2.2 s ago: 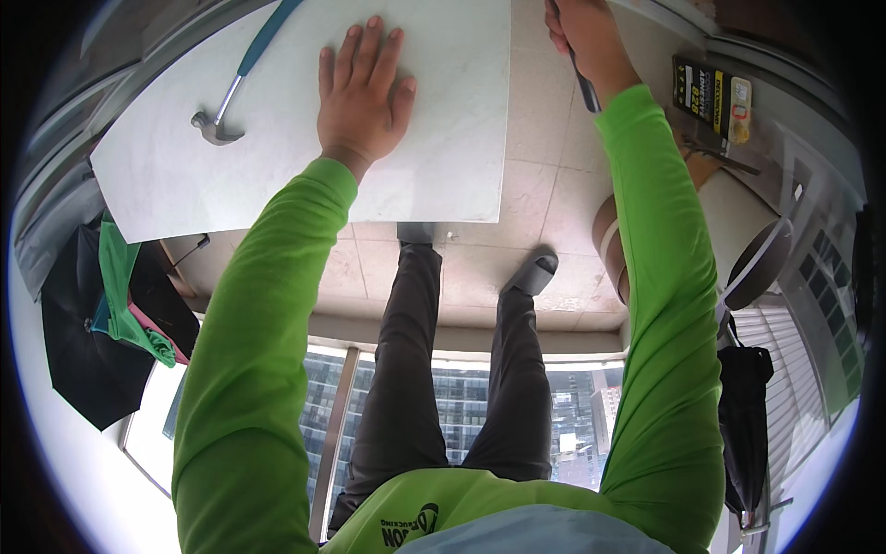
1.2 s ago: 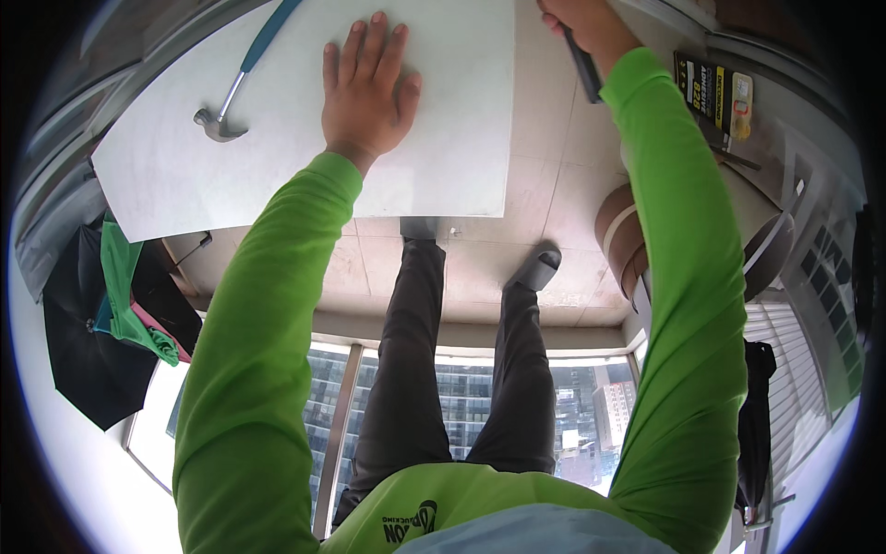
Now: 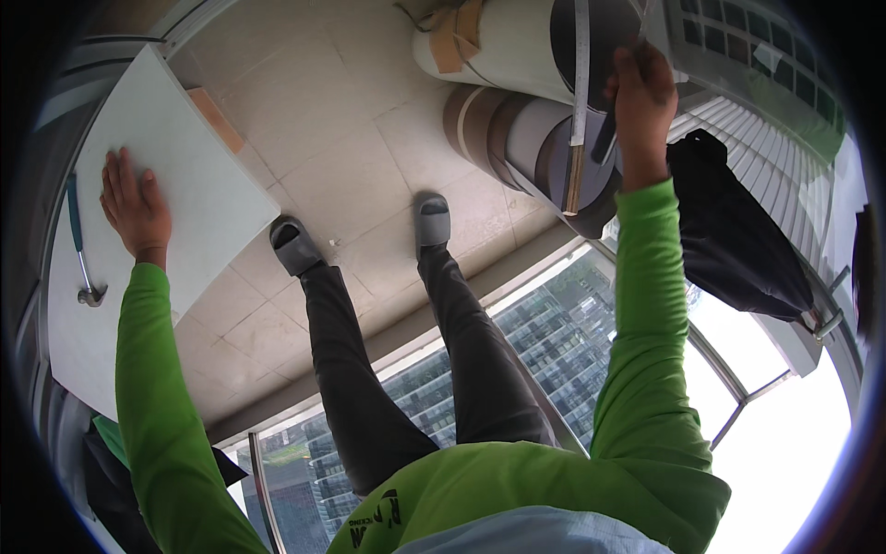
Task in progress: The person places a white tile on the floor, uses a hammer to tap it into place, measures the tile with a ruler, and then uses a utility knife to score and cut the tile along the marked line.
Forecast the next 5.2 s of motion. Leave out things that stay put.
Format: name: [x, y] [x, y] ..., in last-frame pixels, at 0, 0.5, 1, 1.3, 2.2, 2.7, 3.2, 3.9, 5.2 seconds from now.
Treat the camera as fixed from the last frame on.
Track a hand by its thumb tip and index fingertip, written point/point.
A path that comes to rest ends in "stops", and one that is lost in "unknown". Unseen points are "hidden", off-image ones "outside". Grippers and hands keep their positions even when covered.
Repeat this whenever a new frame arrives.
black-handled metal file: [627, 76] [640, 98] [627, 59] stops
wooden sanding block: [573, 177] [573, 177] [577, 174] [575, 290] [271, 196] [256, 173] [247, 169] [233, 165] [198, 116]
right hand: [617, 52]/[623, 41] [635, 57]/[649, 57] [572, 152]/[577, 138] [583, 292]/[607, 248] [282, 205]/[270, 163] [260, 180]/[240, 146] [220, 132]/[203, 92] [260, 167]/[244, 130] [215, 114]/[201, 80]

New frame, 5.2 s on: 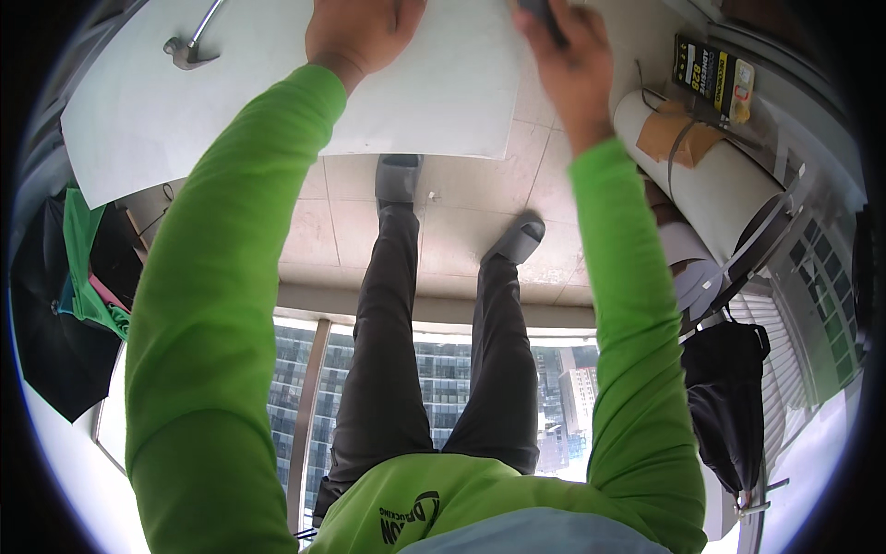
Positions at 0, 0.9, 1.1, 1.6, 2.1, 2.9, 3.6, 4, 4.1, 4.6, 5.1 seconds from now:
wooden sanding block: [543, 17] outside outside outside outside [529, 24] [510, 78] [519, 66] [525, 43] [517, 36] [496, 257]
right hand: [519, 22]/outside outside outside outside outside [518, 19]/outside [501, 107]/[523, 61] [508, 88]/[527, 43] [510, 68]/[530, 23] [509, 60]/[527, 24] [495, 283]/[505, 249]

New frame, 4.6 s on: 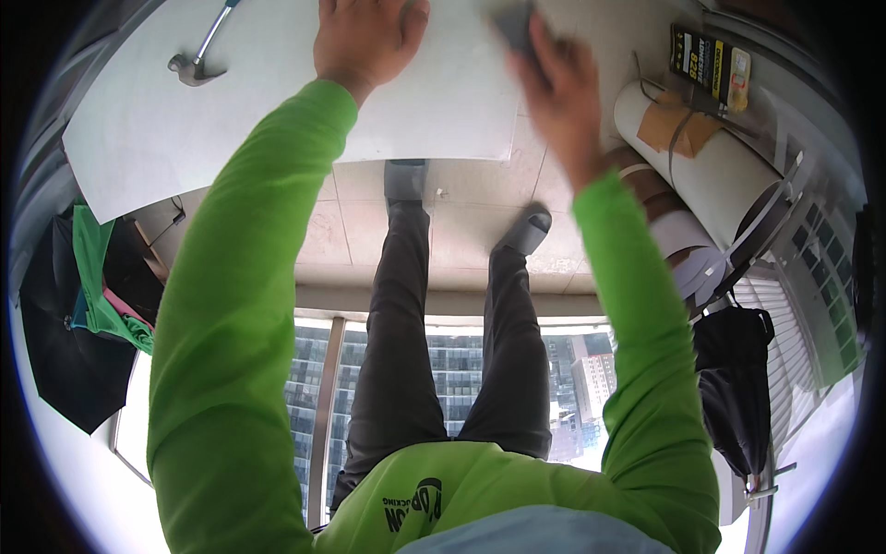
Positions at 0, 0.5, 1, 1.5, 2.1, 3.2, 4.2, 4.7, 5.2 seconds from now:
wooden sanding block: [521, 37] [512, 257] [551, 312] [684, 317] [676, 298] [693, 252] [688, 267] stops
flat steel ruler: [748, 233] [748, 233] [748, 233] [748, 233] [748, 233] [748, 233] [739, 206] [732, 250] outside
left hand: [415, 4]/outside outside [506, 79]/[508, 55] [466, 134]/[501, 109] [474, 45]/[494, 7] [472, 155]/[508, 127] [448, 279]/[447, 250] outside outside
right hand: [514, 62]/[531, 26] [508, 275]/[517, 243] [533, 316]/[557, 291] [683, 296]/[691, 290] [671, 274]/[679, 269] [683, 222]/[693, 230] [746, 180]/[761, 178] [720, 222]/[699, 219] outside

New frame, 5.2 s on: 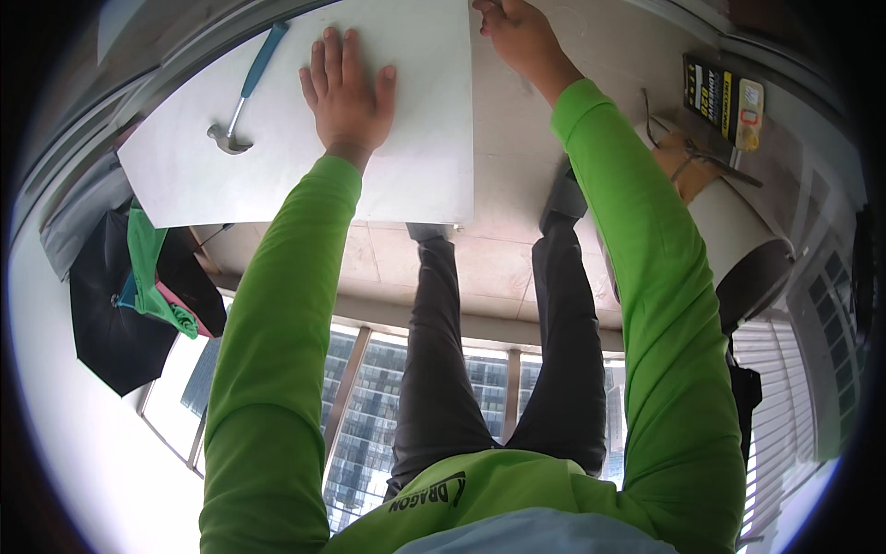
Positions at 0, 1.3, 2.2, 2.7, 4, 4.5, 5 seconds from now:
flat steel ruler: [496, 6] [521, 30] [514, 146] [507, 200] [512, 247] [492, 233] [500, 209]
right hand: [482, 4]/[478, 12] [518, 43]/[503, 27] [498, 2]/outside [512, 199]/[502, 192] [515, 244]/[503, 233] [483, 224]/[492, 222] [489, 187]/[488, 202]

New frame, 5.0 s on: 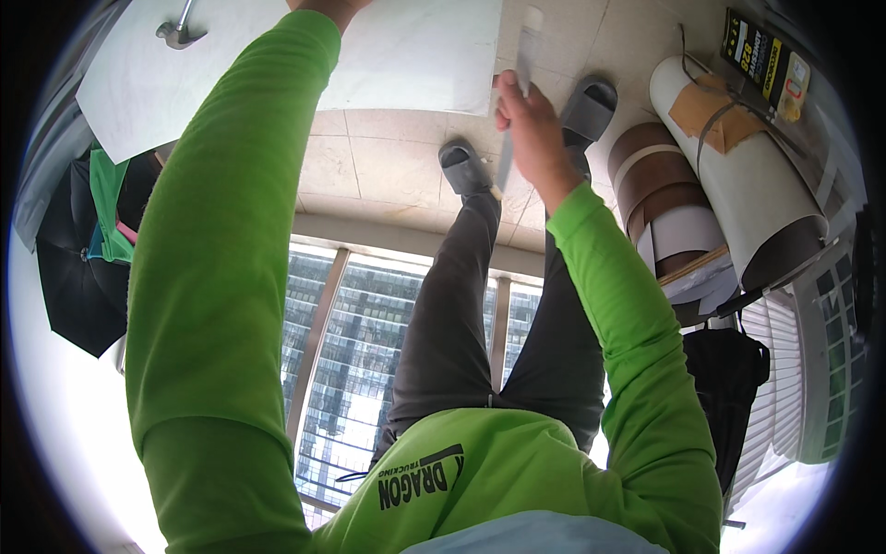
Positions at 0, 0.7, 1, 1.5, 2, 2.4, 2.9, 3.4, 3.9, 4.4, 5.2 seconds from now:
flat steel ruler: [518, 100] [514, 118] [553, 62] [525, 97] outside outside outside [556, 3] [537, 37] outside [541, 145]
right hand: [501, 77]/[495, 97] [489, 98]/[485, 98] [532, 39]/[517, 47] [504, 102]/[511, 100] outside outside outside outside [540, 20]/[518, 5] outside [536, 131]/[513, 116]

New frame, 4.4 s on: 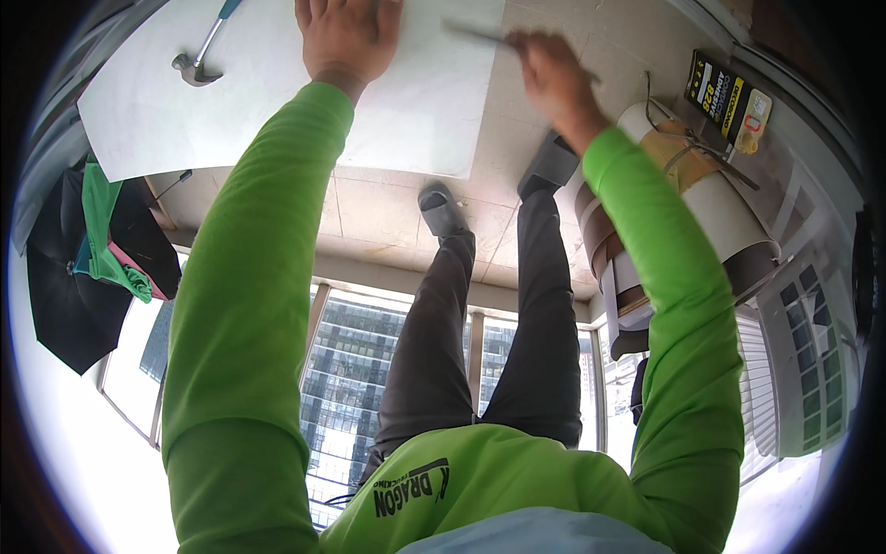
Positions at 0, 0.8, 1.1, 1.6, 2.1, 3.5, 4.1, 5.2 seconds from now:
flat steel ruler: [523, 48] [513, 199] [511, 194] [508, 187] [495, 226] [728, 283] [758, 313] [758, 313]
right hand: [524, 59]/[512, 47] [510, 186]/[491, 173] [530, 31]/[527, 19] [506, 179]/[491, 170] [498, 214]/[486, 206] [754, 251]/[762, 250] [768, 312]/[773, 290] [649, 315]/[657, 295]

